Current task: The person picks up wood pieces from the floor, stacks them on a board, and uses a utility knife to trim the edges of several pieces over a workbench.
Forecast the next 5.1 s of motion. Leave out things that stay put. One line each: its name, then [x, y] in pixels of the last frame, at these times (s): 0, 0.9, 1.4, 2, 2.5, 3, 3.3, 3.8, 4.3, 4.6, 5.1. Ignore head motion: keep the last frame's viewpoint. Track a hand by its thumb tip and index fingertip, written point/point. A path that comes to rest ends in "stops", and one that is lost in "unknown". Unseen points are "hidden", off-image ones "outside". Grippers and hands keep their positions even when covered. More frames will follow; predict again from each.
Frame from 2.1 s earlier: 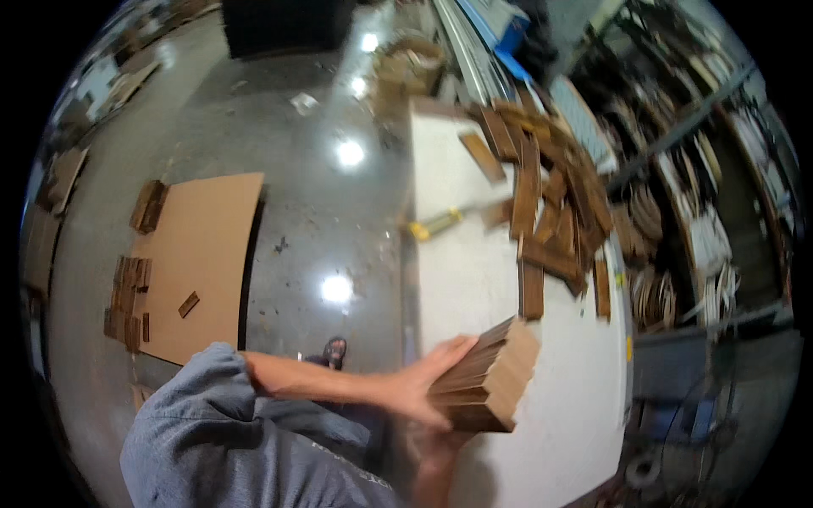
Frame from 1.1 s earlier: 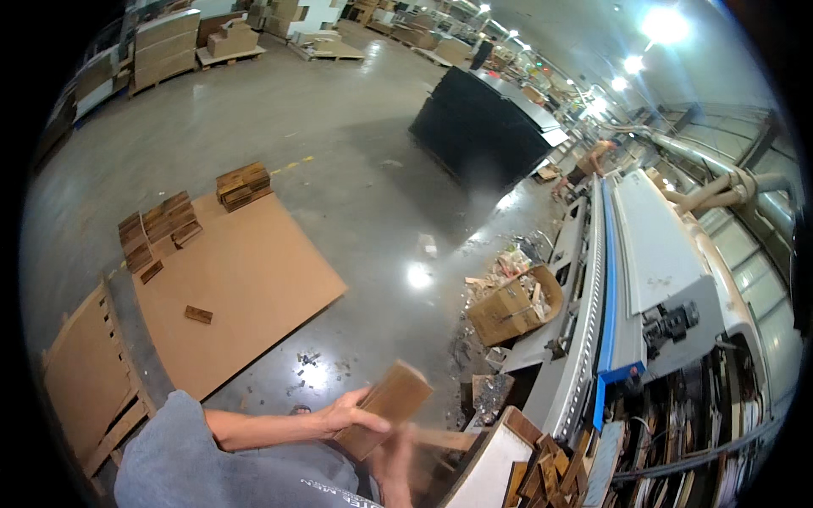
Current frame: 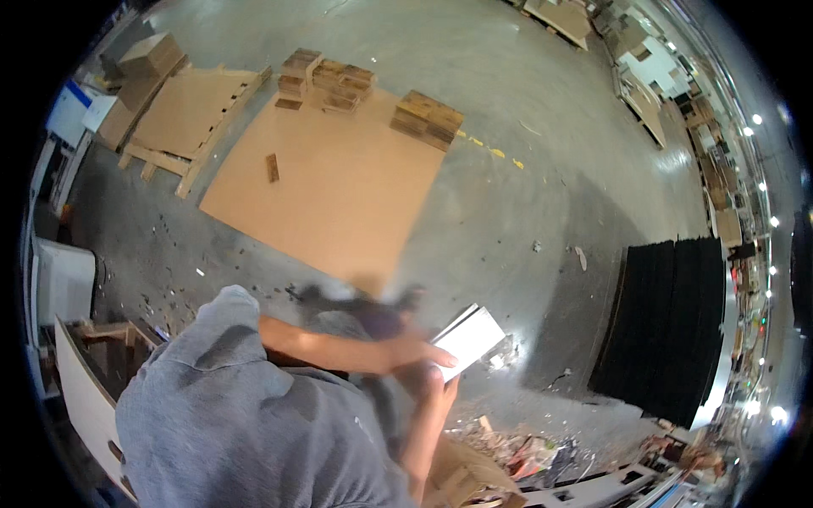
stack of brown wood pieces: [460, 345] [517, 160] [496, 135] [452, 140] [439, 143] [438, 140] [437, 138] [431, 141] [432, 140] [428, 140] [393, 121]
left hand: [453, 361]/[457, 346] [524, 161]/[519, 169] [503, 131]/[496, 138] [456, 139]/[451, 142] [443, 136]/[438, 140] [444, 129]/[437, 136] [443, 125]/[435, 133] [444, 133]/[436, 141] [444, 133]/[432, 141] [441, 133]/[433, 141] [409, 117]/[401, 124]
right hand: [435, 370]/[453, 350] [538, 160]/[524, 152] [512, 129]/[497, 125] [461, 134]/[455, 138] [452, 143]/[451, 147] [451, 139]/[448, 143] [450, 137]/[448, 141] [465, 144]/[469, 143] stops

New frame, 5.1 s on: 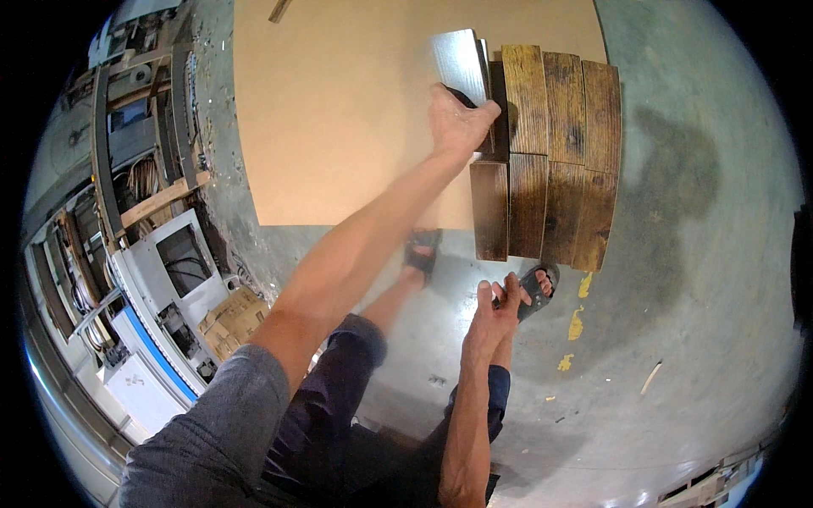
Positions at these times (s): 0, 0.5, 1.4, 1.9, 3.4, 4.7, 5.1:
stack of brown wood pieces: [462, 74] [485, 99] [480, 104] [491, 111] [458, 146] stops
left hand: [492, 107]/[457, 99] [504, 118]/[480, 104] [477, 157]/[452, 140] [503, 76]/[488, 57] [319, 420]/[329, 408] [190, 297]/[195, 292] [160, 237]/[164, 236]
right hand: [483, 288]/[510, 279] [478, 283]/[501, 273] [485, 273]/[488, 273] [491, 260]/[493, 258] [504, 430]/[509, 419] [138, 217]/[144, 206] [202, 185]/[203, 180]

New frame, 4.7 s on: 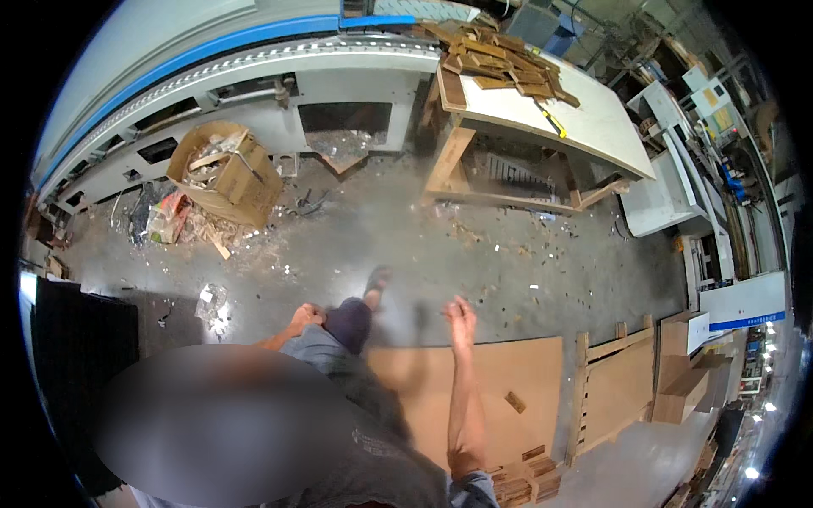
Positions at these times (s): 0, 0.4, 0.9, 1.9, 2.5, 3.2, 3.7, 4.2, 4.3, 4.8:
yellow and black utility knife: [553, 121] [553, 121] [553, 121] [553, 121] [540, 108] [581, 171] [603, 152] [606, 153] [600, 153] [599, 162]
brown wood piece: [567, 98] [567, 98] [567, 98] [567, 98] [556, 100] [556, 95] [587, 146] [586, 144] [581, 144] [569, 141]
left hand: [322, 319]/[323, 317] [402, 243]/[399, 246] [539, 147]/[534, 145] [552, 123]/[535, 111] [554, 125]/[539, 116] [584, 167]/[578, 169] [601, 142]/[596, 144] [602, 139]/[598, 144] [596, 140]/[591, 144] [598, 161]/[600, 165]
right hand: [450, 306]/[454, 301] [429, 403]/[431, 405] [490, 343]/[489, 346] [584, 155]/[582, 151] [549, 90]/[535, 84] [567, 104]/[557, 93] [595, 143]/[580, 144] [602, 151]/[591, 139] [597, 151]/[586, 138] [581, 149]/[574, 136]

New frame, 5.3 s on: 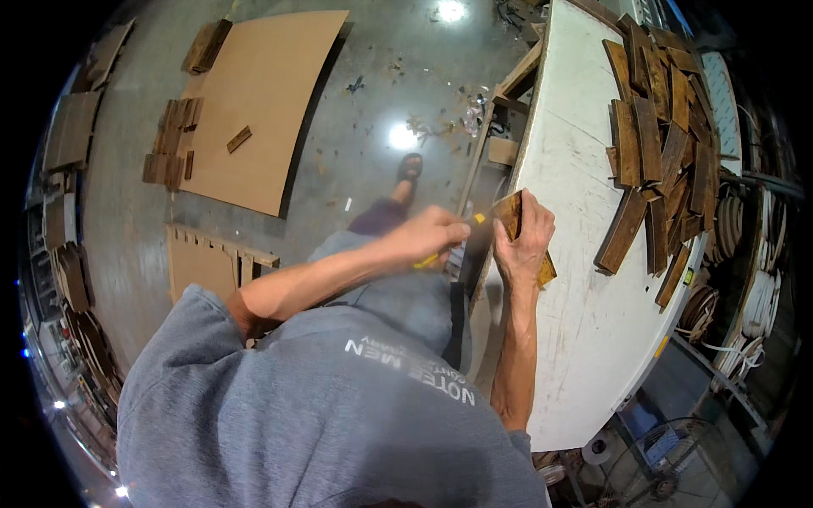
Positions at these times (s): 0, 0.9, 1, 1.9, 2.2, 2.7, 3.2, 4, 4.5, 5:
yellow and black utility knife: [455, 239] [415, 187] [397, 196] [559, 208] [552, 198] [543, 167] [453, 172] [487, 195] [446, 234] [414, 192]
brown wood piece: [521, 235] [529, 251] [534, 272] stops
brown wood piece: [620, 230] [620, 230] [620, 230] [608, 259] [585, 257] [586, 232] [544, 172] [538, 175] [534, 176] [578, 210]
left hand: [468, 231]/[457, 253] [424, 178]/[421, 197] [408, 183]/[407, 200] [565, 233]/[556, 220] [560, 236]/[566, 206] [583, 188]/[565, 178] [477, 166]/[466, 175] [501, 181]/[499, 200] [465, 210]/[463, 220] [425, 174]/[428, 185]
right hand: [501, 225]/[527, 192] [512, 238]/[543, 216] [533, 249]/[571, 233] [583, 268]/[593, 245] [554, 260]/[557, 237] [569, 267]/[626, 257] [544, 196]/[566, 160] [533, 194]/[553, 160] [532, 195]/[551, 162] [566, 227]/[590, 201]

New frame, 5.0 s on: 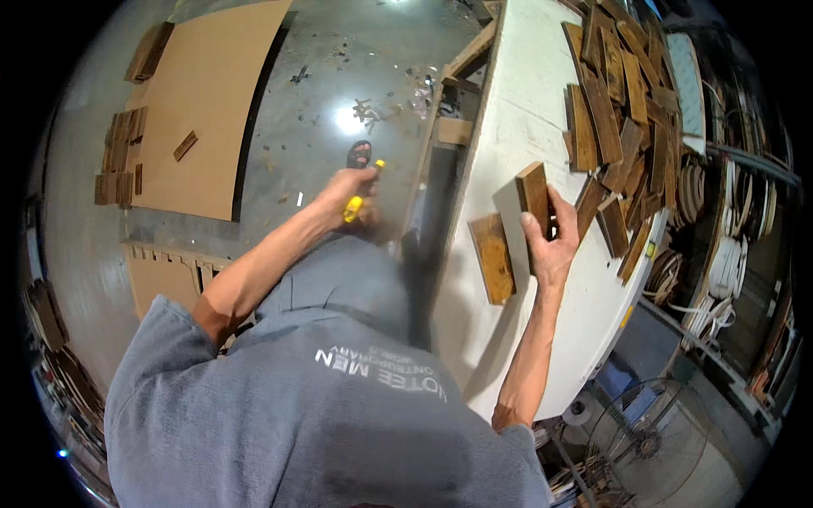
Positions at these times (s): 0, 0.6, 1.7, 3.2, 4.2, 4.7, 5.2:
yellow and black utility knife: [365, 190] [353, 204] [393, 195] [405, 243] [408, 238] [420, 231] [394, 242]
brown wood piece: [493, 258] [485, 249] [483, 248] [469, 219] stops
brown wood piece: [535, 201] hidden [519, 327] stops
left hand: [375, 171]/[378, 182] [365, 184]/[366, 196] [399, 214]/[399, 204] [417, 232]/[413, 255] [426, 226]/[421, 246] [424, 229]/[414, 249] [403, 233]/[398, 246]
right hand: [523, 218]/[547, 191] [470, 256]/[506, 233] [469, 276]/[496, 250] [459, 230]/[485, 198] [464, 229]/[490, 199] [461, 227]/[489, 196] [452, 226]/[482, 196]

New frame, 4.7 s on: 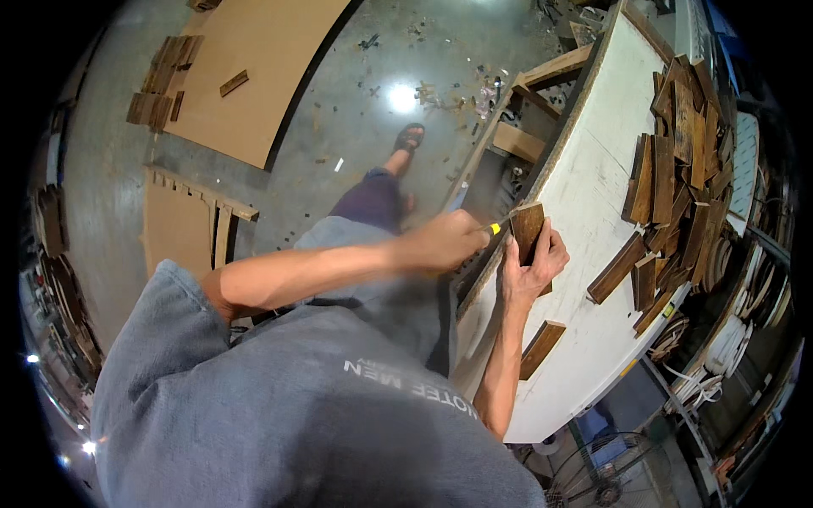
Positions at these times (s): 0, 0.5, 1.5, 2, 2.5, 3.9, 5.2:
yellow and black utility knife: [478, 239] [442, 240] [425, 202] [409, 199] [407, 197] [468, 234] [506, 194]
brown wood piece: [528, 235] [522, 237] [540, 334] [538, 349] stops
brown wood piece: [616, 267] [616, 267] [616, 267] [616, 267] [597, 248] [531, 226] [542, 248]
left hand: [483, 239]/[466, 255] [454, 234]/[445, 245] [439, 197]/[430, 211] [426, 186]/[425, 201] [420, 182]/[421, 200] [478, 229]/[466, 246] [527, 236]/[517, 201]
right hand: [512, 242]/[548, 220] [504, 239]/[541, 218] [527, 341]/[562, 339] [596, 312]/[617, 295] [564, 248]/[590, 221] [517, 233]/[550, 202] [542, 273]/[589, 263]

